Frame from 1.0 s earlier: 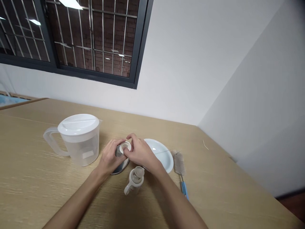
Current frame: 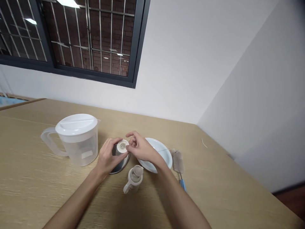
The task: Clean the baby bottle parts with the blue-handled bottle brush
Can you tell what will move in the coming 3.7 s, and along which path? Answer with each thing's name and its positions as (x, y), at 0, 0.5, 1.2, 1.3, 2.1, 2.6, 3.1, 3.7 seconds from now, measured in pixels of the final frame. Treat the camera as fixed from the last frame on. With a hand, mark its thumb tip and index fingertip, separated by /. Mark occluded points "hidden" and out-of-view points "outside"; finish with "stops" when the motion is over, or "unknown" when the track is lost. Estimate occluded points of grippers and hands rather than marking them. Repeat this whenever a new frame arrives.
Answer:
white screw collar with nipple: (122, 146) (123, 144) (126, 148) (127, 147) (138, 164) (136, 165) (138, 162) (135, 166)
left hand: (126, 150)/(122, 140) (127, 151)/(117, 137) (131, 158)/(118, 140) (131, 159)/(118, 137) (135, 181)/(138, 165) (136, 184)/(139, 168) (137, 186)/(139, 166) (137, 181)/(138, 167)
right hand: (129, 147)/(126, 138) (129, 140)/(123, 138) (131, 143)/(122, 140) (133, 142)/(126, 139) (140, 170)/(140, 161) (140, 174)/(134, 165) (140, 164)/(136, 155) (139, 174)/(135, 164)

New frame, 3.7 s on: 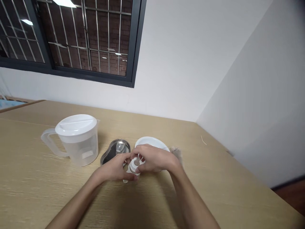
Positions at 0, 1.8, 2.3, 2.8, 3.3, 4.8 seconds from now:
clear baby bottle with white handles: (132, 174) (129, 178) (127, 180) stops
white screw collar with nipple: (135, 164) (132, 170) stops
left hand: (137, 179)/(138, 166) (132, 182)/(135, 170) stops
right hand: (138, 172)/(135, 163) (141, 169)/(135, 179) (135, 173)/(127, 170) (138, 170)/(128, 171) (138, 170)/(129, 177) (139, 171)/(129, 173)

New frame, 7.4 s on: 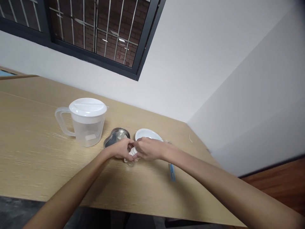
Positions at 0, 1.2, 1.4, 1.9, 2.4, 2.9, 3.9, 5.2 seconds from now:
clear baby bottle with white handles: (131, 160) (133, 163) (134, 161) (136, 161) (136, 161) (136, 159) (136, 157) (136, 156)
white screw collar with nipple: (134, 151) (139, 148) (139, 148) (139, 153) (139, 154) (138, 153) (138, 151) (138, 151)
clear dome bottle cap: (121, 135) (121, 135) (121, 135) (121, 135) (121, 135) (121, 137) (140, 147) (139, 147)
left hand: (135, 160)/(136, 153) (138, 161)/(140, 143) (138, 163)/(140, 140) (135, 168)/(142, 147) (135, 170)/(140, 149) (135, 170)/(139, 150) (136, 164)/(140, 146) (136, 166)/(140, 143)
right hand: (137, 156)/(138, 154) (144, 143)/(139, 142) (140, 150)/(140, 143) (137, 159)/(139, 150) (147, 134)/(145, 129) (121, 135)/(119, 134) (141, 154)/(140, 145) (170, 127)/(165, 125)

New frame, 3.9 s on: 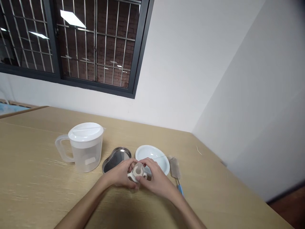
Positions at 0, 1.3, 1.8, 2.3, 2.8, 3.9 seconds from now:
left hand: (136, 189)/(139, 166) (136, 192)/(139, 163) (129, 153)/(125, 165) (128, 152)/(126, 160) (130, 153)/(126, 164) (131, 154)/(127, 164)
right hand: (139, 177)/(138, 166) (167, 142)/(162, 141) (190, 147)/(189, 150) (185, 150)/(181, 156) (173, 157)/(168, 153) (174, 154)/(172, 157)

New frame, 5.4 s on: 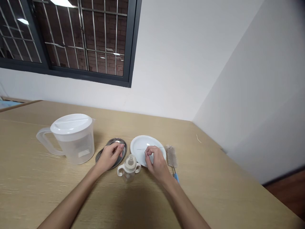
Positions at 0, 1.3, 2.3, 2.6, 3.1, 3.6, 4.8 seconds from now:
clear dome bottle cap: (131, 160) (130, 161) (131, 160) (131, 160) (130, 160) (136, 155) (150, 157)
left hand: (123, 146)/(121, 156) (130, 177)/(134, 159) (128, 175)/(131, 167) (128, 176)/(131, 166) (129, 177)/(132, 167) (131, 179)/(133, 167) (131, 178)/(135, 165)
right hand: (149, 155)/(147, 155) (127, 169)/(131, 155) (128, 165)/(128, 157) (128, 165)/(129, 157) (128, 166)/(129, 158) (135, 159)/(138, 147) (147, 155)/(151, 154)

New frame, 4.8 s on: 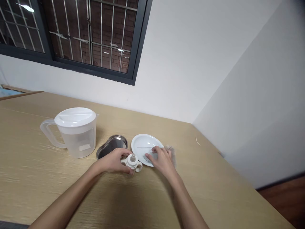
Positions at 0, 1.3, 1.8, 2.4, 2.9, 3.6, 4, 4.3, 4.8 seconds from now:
white screw collar with nipple: (132, 160) (133, 159) (133, 159) (134, 158) (143, 152) (141, 153) (141, 152) (144, 153) (146, 151)
clear dome bottle cap: (152, 156) (148, 149) stops
clear round bottle insert with straw: hidden hidden hidden (132, 161) (132, 160) (136, 156) (138, 157) (139, 157) (141, 156)
left hand: (132, 175)/(136, 162) (129, 171)/(131, 166) (132, 175)/(134, 165) (133, 175)/(135, 165) (132, 176)/(137, 159) (139, 161)/(140, 161) stops
right hand: (147, 153)/(152, 152) (127, 163)/(135, 157) (140, 160)/(139, 144) (139, 164)/(140, 145) (141, 157)/(141, 151) (142, 155)/(140, 156) (145, 152)/(139, 156) (149, 149)/(141, 154) (151, 146)/(141, 151)

